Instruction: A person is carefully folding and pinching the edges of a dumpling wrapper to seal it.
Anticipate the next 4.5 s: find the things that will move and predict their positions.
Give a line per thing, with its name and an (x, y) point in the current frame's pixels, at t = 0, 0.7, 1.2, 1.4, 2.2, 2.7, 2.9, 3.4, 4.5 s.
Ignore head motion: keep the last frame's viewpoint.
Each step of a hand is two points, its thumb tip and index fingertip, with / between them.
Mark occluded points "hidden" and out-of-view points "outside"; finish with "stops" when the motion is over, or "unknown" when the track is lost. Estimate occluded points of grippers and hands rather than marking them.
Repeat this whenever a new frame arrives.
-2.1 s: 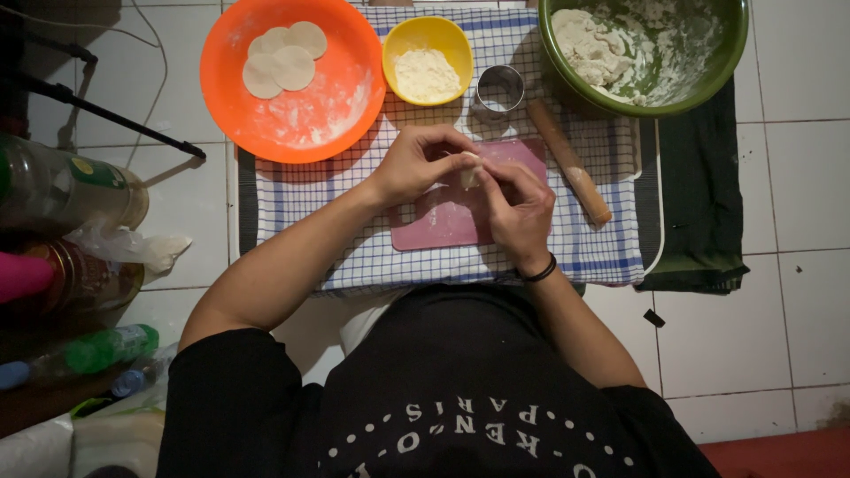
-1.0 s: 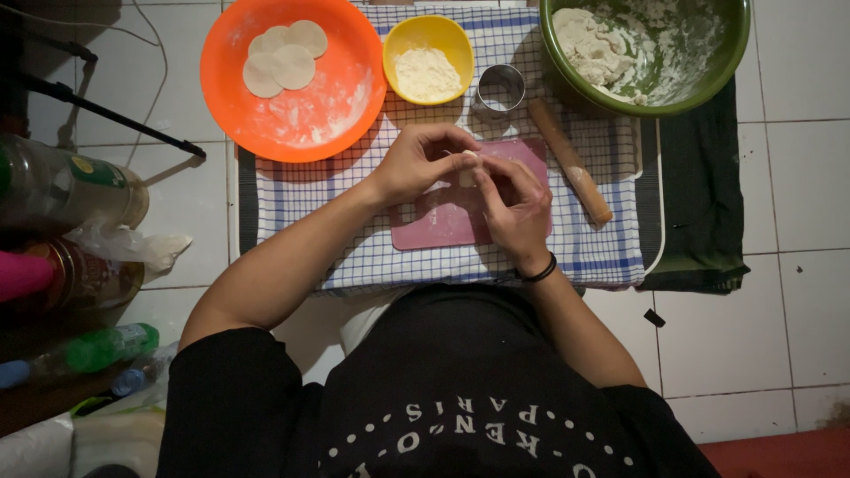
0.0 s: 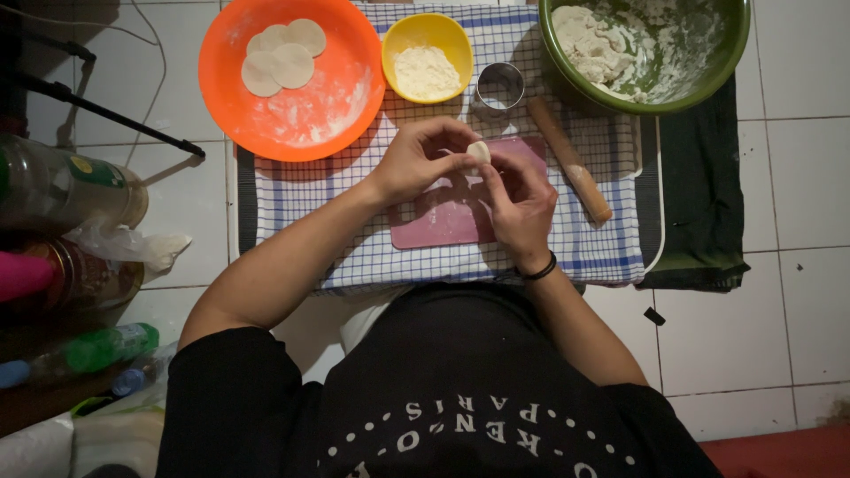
left hand: (481, 164)/(478, 137) (481, 175)/(480, 153) (482, 174)/(485, 155) (480, 158)/(481, 138) (477, 162)/(476, 151) (478, 160)/(475, 151) (479, 166)/(475, 155) (476, 162)/(468, 154) (475, 165)/(480, 155)
right hand: (481, 165)/(488, 152) (479, 168)/(481, 162) (481, 168)/(481, 166) (476, 168)/(484, 152) (469, 172)/(473, 163) stops

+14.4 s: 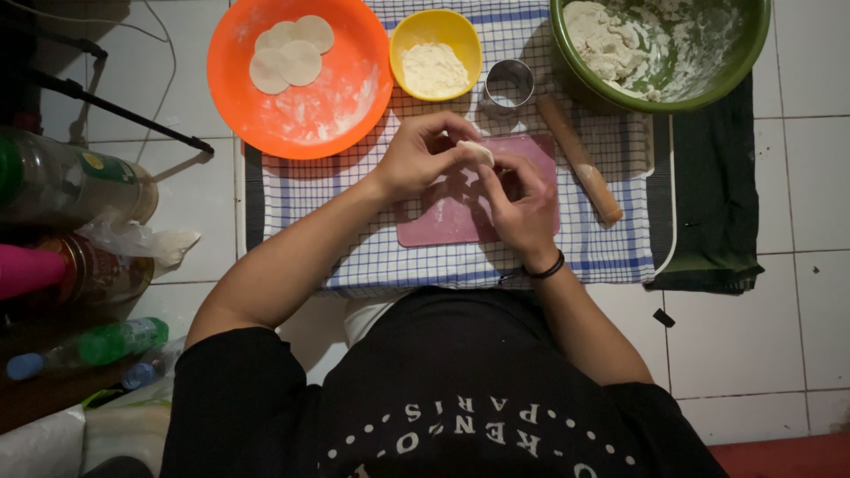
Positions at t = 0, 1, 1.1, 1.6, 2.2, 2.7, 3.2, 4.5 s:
left hand: (480, 152)/(481, 134) (479, 149)/(478, 139) (479, 149)/(478, 139) (479, 148)/(479, 140) (480, 152)/(480, 142) (486, 166)/(488, 140) (485, 167)/(486, 141) (484, 174)/(488, 141)

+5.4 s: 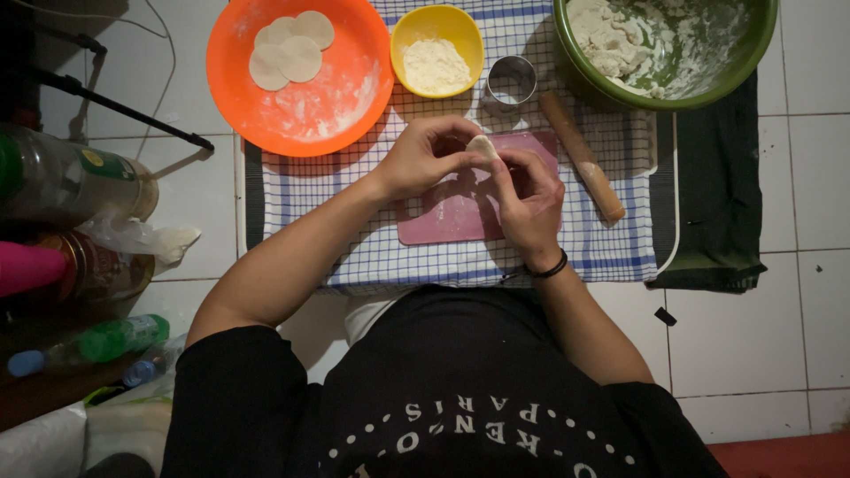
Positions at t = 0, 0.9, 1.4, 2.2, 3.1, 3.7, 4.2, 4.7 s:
left hand: (488, 161)/(487, 138) (485, 157)/(487, 136) (483, 157)/(487, 139) (482, 155)/(487, 146) (482, 164)/(483, 152) (485, 165)/(485, 153) (480, 161)/(479, 154) (482, 149)/(484, 145)
right hand: (493, 161)/(494, 154) (487, 162)/(489, 157) (486, 163)/(488, 159) (485, 163)/(487, 159) (481, 169)/(481, 165) (480, 168)/(480, 164) (475, 169)/(477, 166) (471, 168)/(476, 160)

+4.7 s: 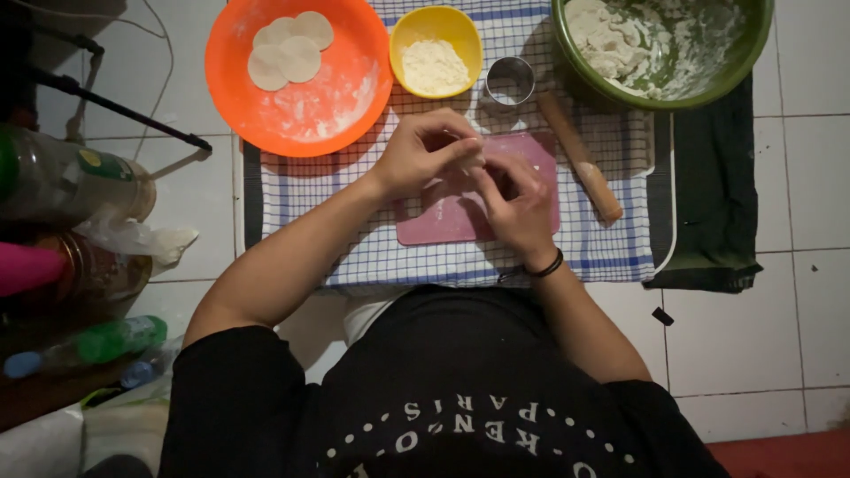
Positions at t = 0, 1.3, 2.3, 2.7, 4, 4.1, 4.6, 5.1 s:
left hand: (480, 149)/(482, 144) (476, 148)/(479, 146) (480, 156)/(481, 152) (480, 152)/(481, 150) (482, 164)/(482, 159) stops
right hand: (469, 168)/(474, 159) (473, 170)/(476, 167) (473, 171)/(477, 170) (474, 168)/(480, 164) (481, 171)/(482, 169) (484, 169)/(483, 166) (481, 166)/(479, 165) (489, 172)/(482, 167)

